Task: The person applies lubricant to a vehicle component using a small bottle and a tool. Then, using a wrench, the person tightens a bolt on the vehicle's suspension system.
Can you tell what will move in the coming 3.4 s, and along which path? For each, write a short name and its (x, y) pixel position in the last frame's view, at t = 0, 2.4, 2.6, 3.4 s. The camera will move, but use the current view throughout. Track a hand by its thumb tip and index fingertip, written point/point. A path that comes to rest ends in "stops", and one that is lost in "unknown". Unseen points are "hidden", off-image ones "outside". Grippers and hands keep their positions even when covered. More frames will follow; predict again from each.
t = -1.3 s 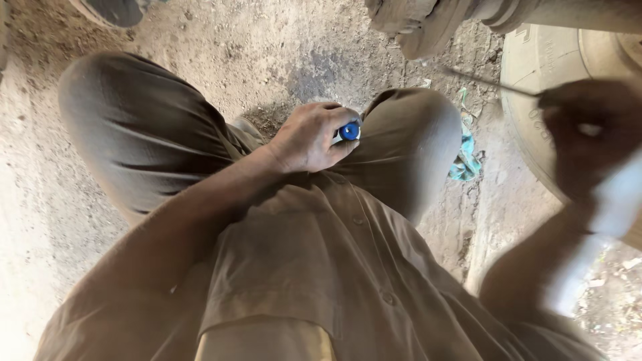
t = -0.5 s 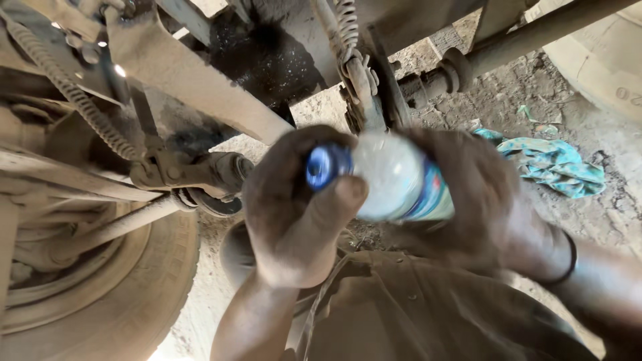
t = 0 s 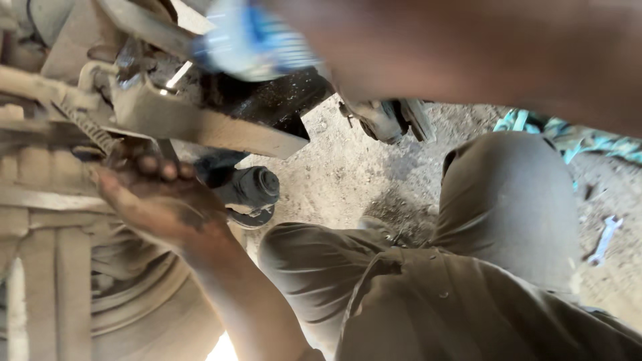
small plastic bottle with blue cap: (256, 42) outside stops
right hand: (391, 85)/(335, 26) (638, 193)/outside (625, 202)/outside (550, 152)/(507, 156)

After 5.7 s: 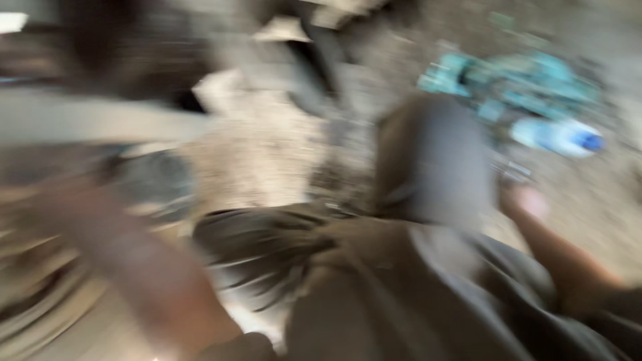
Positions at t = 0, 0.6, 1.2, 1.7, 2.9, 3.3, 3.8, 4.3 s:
silver combination wrench: (514, 172) (204, 161) outside outside outside (38, 243) outside outside
right hand: (499, 176)/(513, 191) (184, 191)/(165, 185) outside outside outside (46, 312)/(82, 266) outside outside

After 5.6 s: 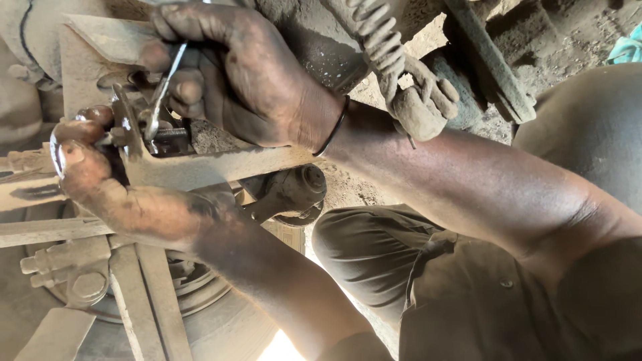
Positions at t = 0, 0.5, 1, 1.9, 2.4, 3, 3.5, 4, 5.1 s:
silver combination wrench: (169, 78) (159, 70) (159, 87) (162, 73) (159, 75) (229, 58) (185, 78) (190, 63) (167, 67)
left hand: (89, 156)/(87, 122) (91, 156)/(89, 124) (83, 158)/(85, 124) (80, 156)/(86, 118) (76, 155)/(86, 117) (81, 155)/(92, 117) (102, 152)/(108, 118) (105, 151)/(113, 120) outside/(47, 144)
right hand: (179, 6)/(174, 33) outside/(167, 34) (162, 33)/(140, 61) (175, 12)/(172, 44) (168, 11)/(152, 47) (179, 101)/(176, 108) (154, 132)/(152, 137) (165, 119)/(170, 111) (149, 132)/(171, 115)

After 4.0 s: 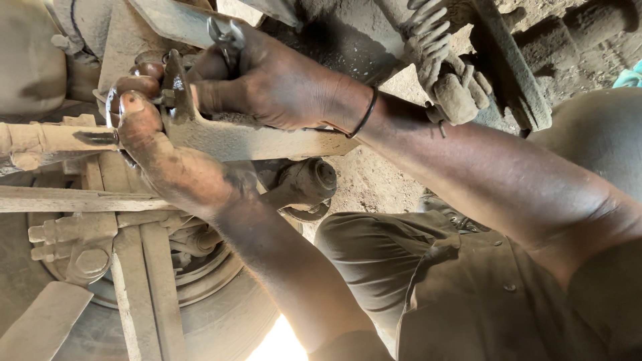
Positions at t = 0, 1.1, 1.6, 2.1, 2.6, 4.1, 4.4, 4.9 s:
silver combination wrench: (229, 48) (209, 48) (220, 56) (210, 40) (209, 51) (242, 58) (243, 45) (253, 43)
left hand: (145, 120)/(153, 93) (40, 126)/(86, 110) (47, 110)/(70, 90) (40, 110)/(74, 88) (45, 109)/(84, 91) (68, 71)/(112, 77) (86, 69)/(113, 66) (94, 63)/(127, 61)
right hand: (199, 99)/(202, 93) (185, 109)/(207, 94) (191, 97)/(188, 94) (189, 118)/(198, 96) (175, 110)/(196, 87) (222, 100)/(209, 95) (225, 94)/(215, 86) (226, 81)/(226, 87)

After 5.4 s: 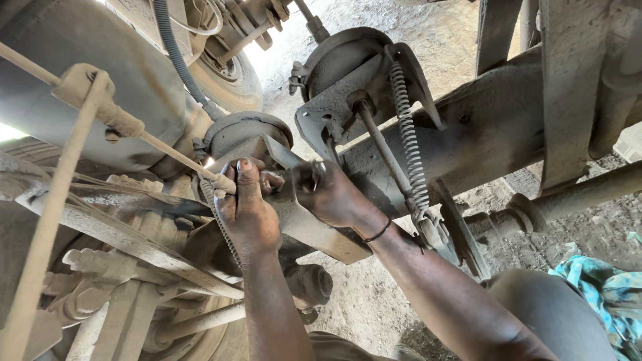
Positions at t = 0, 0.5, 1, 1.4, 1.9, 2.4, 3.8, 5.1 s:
right hand: (290, 192)/(293, 197) (292, 196)/(296, 191) (295, 195)/(310, 194) (295, 199)/(295, 198) (298, 198)/(293, 184) (302, 182)/(288, 183) (296, 191)/(293, 187) (309, 191)/(310, 190)

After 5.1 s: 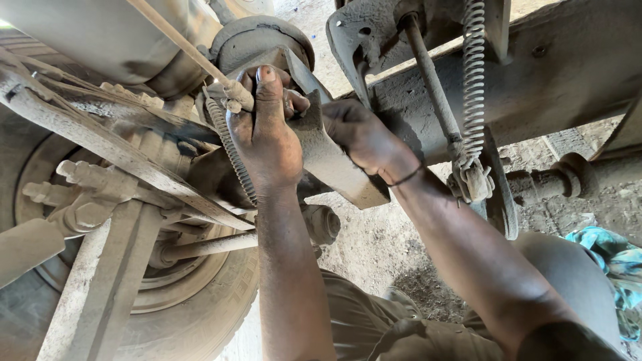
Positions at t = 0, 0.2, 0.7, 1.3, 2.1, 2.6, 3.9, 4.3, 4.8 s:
left hand: (264, 75)/(279, 76) (264, 76)/(277, 76) (265, 76)/(279, 75) (264, 76)/(280, 78) (263, 74)/(278, 79) (262, 74)/(279, 81) (242, 48)/(269, 75) (248, 54)/(271, 76) (270, 78)/(287, 87)
right hand: (326, 126)/(328, 125) (320, 123)/(309, 115) (322, 122)/(315, 111) (325, 120)/(313, 119) (331, 117)/(311, 113) (325, 123)/(316, 120) (313, 132)/(300, 122) (307, 125)/(295, 120) (309, 130)/(296, 124)

